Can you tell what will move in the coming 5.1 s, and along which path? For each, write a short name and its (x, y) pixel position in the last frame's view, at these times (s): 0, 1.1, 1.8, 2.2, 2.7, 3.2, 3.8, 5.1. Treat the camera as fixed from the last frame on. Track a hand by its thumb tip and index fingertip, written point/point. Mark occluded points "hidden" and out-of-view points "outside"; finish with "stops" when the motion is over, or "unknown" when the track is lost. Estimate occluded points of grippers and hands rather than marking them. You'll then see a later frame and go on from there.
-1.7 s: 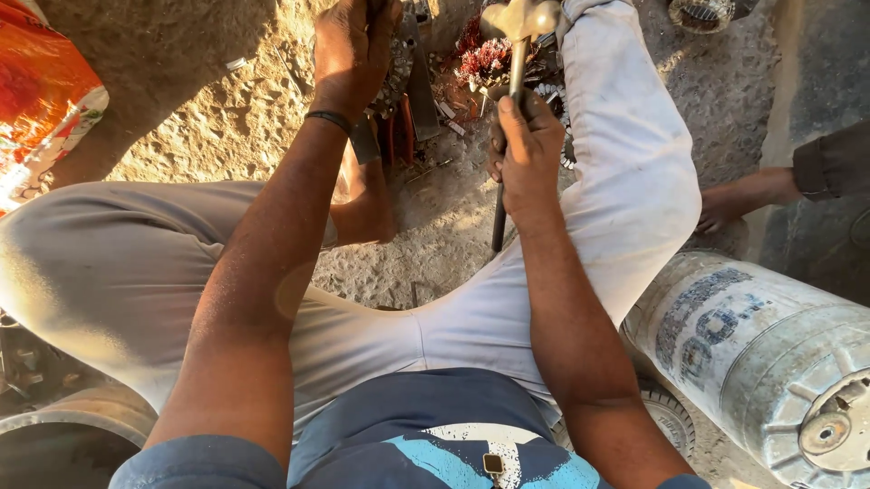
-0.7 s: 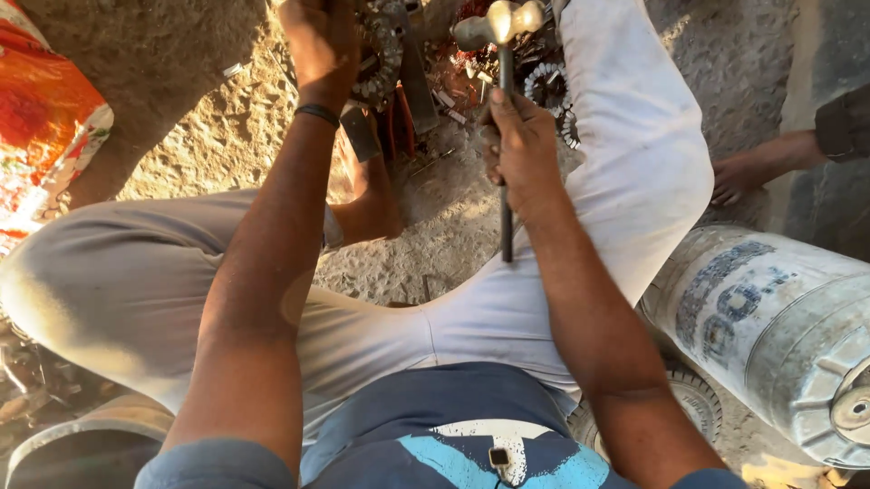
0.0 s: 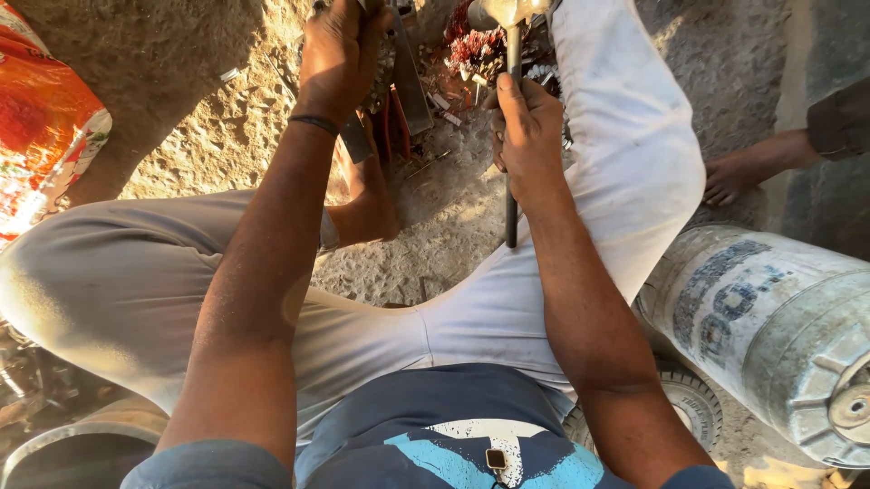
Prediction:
ball-peen hammer: (514, 73) (518, 79) (511, 81) (840, 100) (499, 97) (512, 86) (522, 79) (524, 80)
steel chisel: (364, 5) hidden hidden outside hidden hidden hidden (375, 17)
left hand: (383, 12)/outside outside/(377, 1) (390, 16)/(385, 3) (404, 28)/outside (379, 2)/outside (388, 20)/(391, 12) (390, 38)/(396, 19) (391, 33)/(392, 24)
right hand: (508, 81)/(493, 111) (499, 92)/(498, 117) (500, 90)/(493, 118) (828, 34)/(795, 30) (479, 110)/(484, 134) (493, 91)/(494, 120) (509, 92)/(505, 121) (507, 86)/(509, 115)

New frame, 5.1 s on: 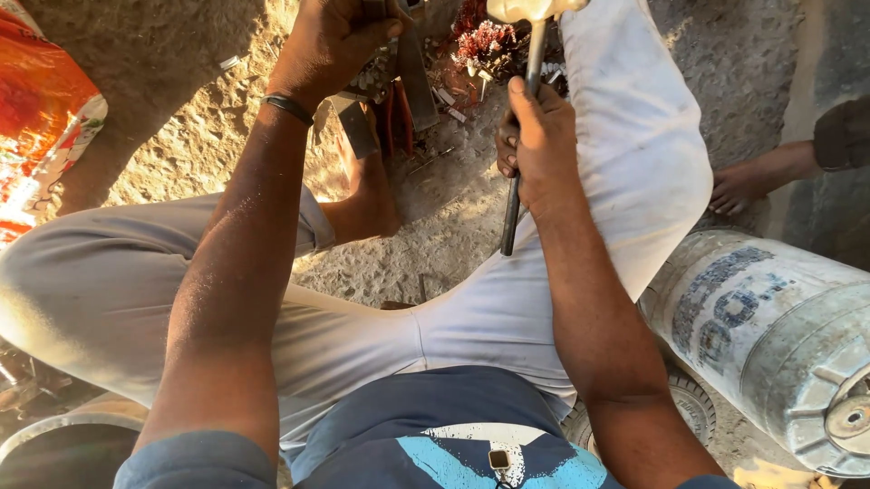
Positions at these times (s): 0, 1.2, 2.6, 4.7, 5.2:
ball-peen hammer: (533, 79) (559, 87) (562, 92) (553, 98) (554, 99)
ring-shaped motor stator: (367, 71) (367, 71) (372, 55) (339, 56) (339, 56)
left hand: (396, 26)/(398, 16) outside (337, 52)/(325, 20) unknown
right hand: (515, 85)/(516, 114) (537, 96)/(536, 126) (541, 96)/(541, 125) (536, 95)/(539, 127) (529, 99)/(540, 129)

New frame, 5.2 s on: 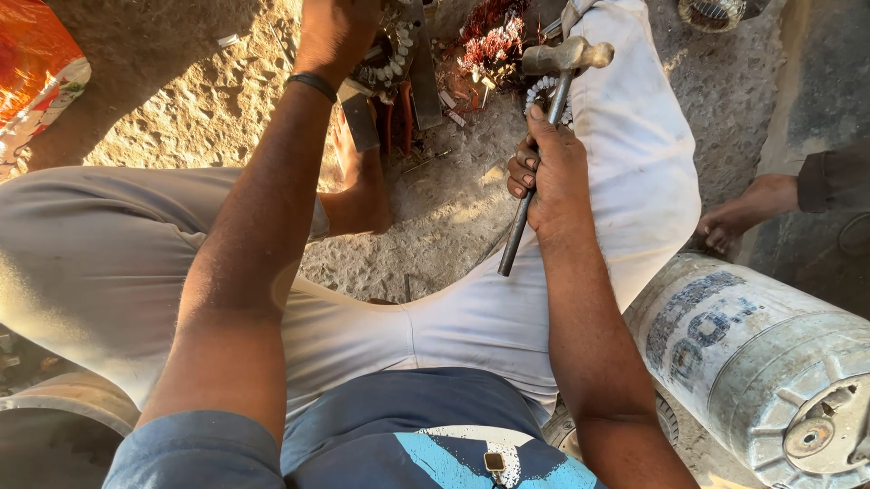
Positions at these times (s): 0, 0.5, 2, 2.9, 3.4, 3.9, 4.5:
ball-peen hammer: (557, 111) (549, 107) (539, 78) (514, 80) (547, 70) (577, 51) (517, 56)
right hand: (534, 109)/(541, 140) (527, 113)/(535, 143) (521, 91)/(521, 121) (493, 95)/(496, 127) (523, 86)/(519, 119) (559, 70)/(547, 99) (502, 85)/(517, 112)

